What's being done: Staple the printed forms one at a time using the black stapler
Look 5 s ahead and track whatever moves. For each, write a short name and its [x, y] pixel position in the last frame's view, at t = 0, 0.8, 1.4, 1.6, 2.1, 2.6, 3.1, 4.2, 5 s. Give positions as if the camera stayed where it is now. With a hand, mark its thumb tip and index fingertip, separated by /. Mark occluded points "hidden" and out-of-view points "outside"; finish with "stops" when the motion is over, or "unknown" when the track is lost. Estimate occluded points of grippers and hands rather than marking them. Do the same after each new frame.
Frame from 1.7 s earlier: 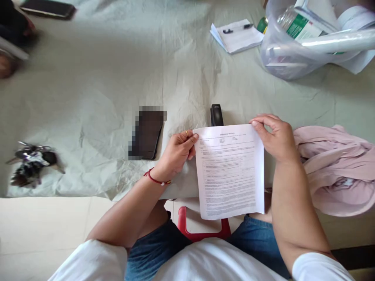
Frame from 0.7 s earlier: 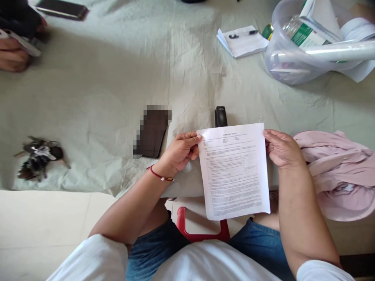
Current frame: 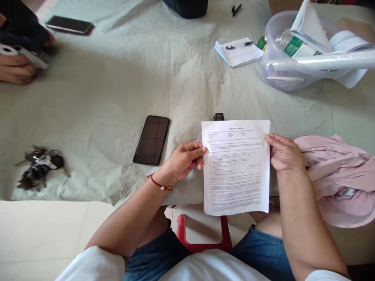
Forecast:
stack of white printed forms: [236, 167] [236, 168] [233, 155] [233, 153] [235, 156] [236, 155] [235, 160] [243, 182] [246, 180]
left hand: [214, 150]/[207, 155] [212, 155]/[208, 155] [204, 144]/[198, 145] [205, 147]/[199, 147] [215, 153]/[210, 156] [217, 160]/[215, 156] [198, 138]/[194, 141] [213, 155]/[213, 161] [206, 145]/[212, 146]
right hand: [262, 135]/[264, 135] [260, 136]/[263, 136] [259, 140]/[256, 141] [261, 138]/[262, 138] [259, 137]/[261, 137] [260, 135]/[262, 135] [261, 143]/[260, 142] [263, 151]/[266, 153] [266, 146]/[268, 149]

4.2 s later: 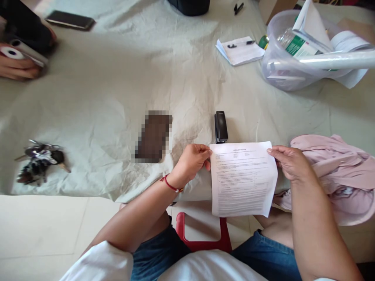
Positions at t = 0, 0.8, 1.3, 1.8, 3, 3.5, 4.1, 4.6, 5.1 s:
stack of white printed forms: [243, 180] [246, 178] [246, 176] [245, 174] [245, 177] [248, 176] [253, 175] [241, 161] [233, 158]
left hand: [213, 153]/[213, 159] [207, 142]/[212, 143] [203, 146]/[210, 150] [234, 108]/[233, 103] [240, 117]/[236, 111] [240, 117]/[234, 115] [222, 93]/[221, 105] [217, 141]/[225, 149] [215, 151]/[218, 160]

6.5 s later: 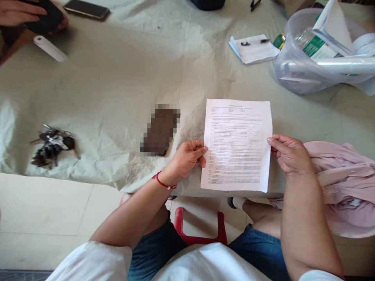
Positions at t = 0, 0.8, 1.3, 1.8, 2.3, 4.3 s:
stack of white printed forms: [237, 145] [233, 143] [238, 147] [228, 138] [228, 137] [264, 112]
left hand: [211, 148]/[209, 152] [208, 146]/[206, 148] [209, 146]/[204, 147] [204, 142]/[199, 144] [204, 141]/[200, 143] [212, 145]/[204, 150]
right hand: [265, 138]/[266, 138] [263, 145]/[264, 142] [267, 155]/[269, 152] [256, 160]/[264, 168] [254, 163]/[266, 170] [284, 140]/[284, 143]

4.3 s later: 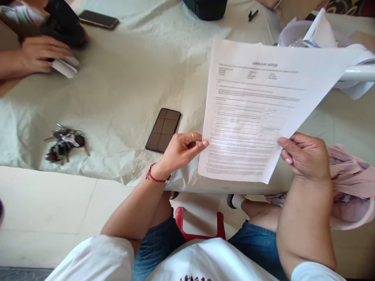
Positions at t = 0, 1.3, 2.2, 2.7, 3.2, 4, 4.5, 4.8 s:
stack of white printed forms: [258, 113] [234, 144] [245, 143] [238, 145] [241, 145] [238, 142] [249, 139] [242, 142]
left hand: [212, 142]/[204, 147] [205, 139]/[206, 144] [209, 143]/[200, 133] [209, 141]/[203, 134] [203, 142]/[201, 134] [213, 145]/[211, 152] [211, 143]/[209, 142] [212, 143]/[209, 142]
right hand: [277, 138]/[277, 141] [256, 144]/[255, 140] [277, 136]/[282, 130] [263, 139]/[266, 133] [266, 137]/[274, 133] [258, 134]/[266, 131] [278, 135]/[282, 129] [268, 138]/[269, 132]

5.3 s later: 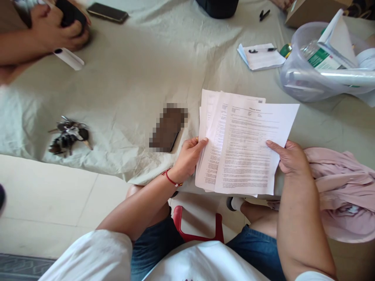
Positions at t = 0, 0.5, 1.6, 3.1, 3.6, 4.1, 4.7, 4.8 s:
stack of white printed forms: [242, 144] [260, 136] [242, 143] [256, 145] [248, 146] [258, 145] [250, 147] [251, 145]
left hand: [211, 136]/[211, 145] [210, 136]/[209, 145] [211, 137]/[209, 145] [210, 145]/[210, 138] [211, 141]/[207, 140] [205, 139]/[203, 132] [206, 138]/[210, 140] [207, 137]/[211, 141]
right hand: [264, 141]/[268, 136] [294, 141]/[302, 135] [265, 141]/[269, 136] [284, 140]/[286, 134] [267, 139]/[269, 133] [286, 139]/[290, 133] [272, 138]/[273, 131] [272, 137]/[274, 131]

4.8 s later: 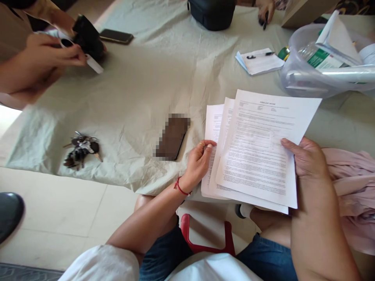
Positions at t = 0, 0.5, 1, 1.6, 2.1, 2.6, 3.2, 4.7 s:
stack of white printed forms: [256, 150] [252, 147] [252, 146] [255, 152] [252, 152] [241, 150] [252, 150] [261, 156]
right hand: [278, 140]/[279, 134] [273, 138]/[277, 134] [280, 139]/[284, 137] [284, 137]/[287, 140] [280, 137]/[282, 142] [271, 140]/[276, 139] [283, 141]/[288, 136] [286, 144]/[290, 137]

